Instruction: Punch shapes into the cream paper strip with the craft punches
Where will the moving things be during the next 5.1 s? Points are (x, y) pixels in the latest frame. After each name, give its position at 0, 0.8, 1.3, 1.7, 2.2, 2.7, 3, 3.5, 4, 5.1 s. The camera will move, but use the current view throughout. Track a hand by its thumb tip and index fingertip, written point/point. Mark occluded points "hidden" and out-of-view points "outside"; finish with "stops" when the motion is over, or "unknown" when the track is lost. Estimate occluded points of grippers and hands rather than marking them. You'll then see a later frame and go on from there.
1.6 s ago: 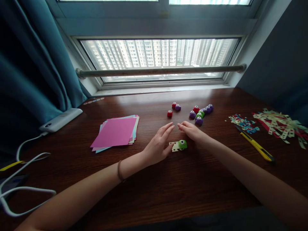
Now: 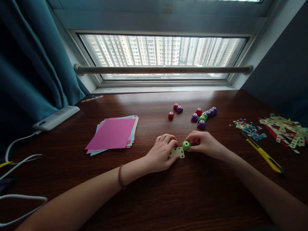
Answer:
cream punched paper strip: (177, 153) (175, 152) (176, 152) (174, 151) (174, 151) (172, 149) (172, 149) (165, 138) (169, 139) (171, 146)
green craft punch: (186, 145) (195, 127) stops
red craft punch: (176, 107) (176, 107) (176, 107) (176, 107) (176, 107) (175, 108) (180, 109) (192, 110) stops
left hand: (179, 157)/(179, 148) (175, 154)/(177, 149) (175, 154)/(178, 149) (168, 143)/(170, 142) (173, 156)/(170, 147) (172, 153)/(167, 145) (170, 146)/(167, 146) (164, 135)/(161, 131) (169, 141)/(168, 136) (170, 143)/(170, 144)
right hand: (187, 149)/(186, 145) (184, 151)/(185, 149) (183, 151)/(186, 151) (237, 113)/(238, 114) (240, 109)/(236, 111) (178, 108)/(175, 109) (190, 107)/(188, 109) (171, 142)/(170, 136) (172, 142)/(169, 138) (172, 142)/(173, 146)

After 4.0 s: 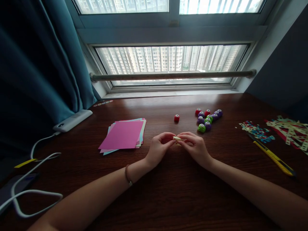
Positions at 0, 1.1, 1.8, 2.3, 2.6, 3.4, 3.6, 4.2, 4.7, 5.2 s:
cream punched paper strip: (177, 139) (179, 145) (174, 141) (172, 137) (171, 136) (171, 137) (170, 137) (172, 138) stops
purple craft punch: (201, 121) (201, 121) (201, 121) (200, 119) (200, 115) (176, 137) stops
red craft punch: (177, 118) (177, 118) (177, 118) (192, 117) stops
left hand: (177, 141)/(176, 137) (178, 143)/(177, 144) (174, 141)/(171, 139) (174, 138)/(171, 135) (174, 138)/(171, 135) (173, 138)/(171, 137) (173, 138)/(170, 138) (175, 139)/(173, 138) (174, 136)/(175, 135) (173, 136)/(172, 138)
right hand: (179, 142)/(176, 139) (179, 143)/(180, 146) (179, 117)/(178, 118) (201, 122)/(201, 119) (197, 116)/(198, 114) (178, 141)/(177, 135) stops

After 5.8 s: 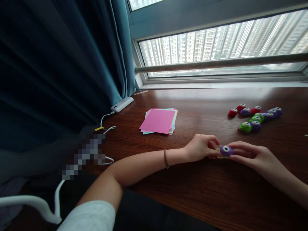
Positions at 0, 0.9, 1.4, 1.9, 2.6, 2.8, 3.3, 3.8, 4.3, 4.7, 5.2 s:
cream punched paper strip: (220, 152) (220, 152) (220, 153) (225, 156) (225, 156) (225, 156) (222, 152) (219, 145) (219, 143) (219, 143) (216, 145)
left hand: (226, 157)/(221, 149) (222, 158)/(222, 147) (221, 158)/(221, 149) (228, 167)/(234, 142) (228, 162)/(232, 148) (227, 163)/(232, 149) (225, 160)/(228, 139) (222, 152)/(218, 151) (219, 147)/(213, 148) (218, 145)/(213, 148) (219, 145)/(212, 151)
right hand: (232, 158)/(226, 148) (232, 157)/(227, 150) (232, 157)/(227, 149) (242, 148)/(239, 140) (225, 149)/(224, 136) (224, 148)/(225, 137) (226, 150)/(226, 140) (229, 151)/(226, 146) stops

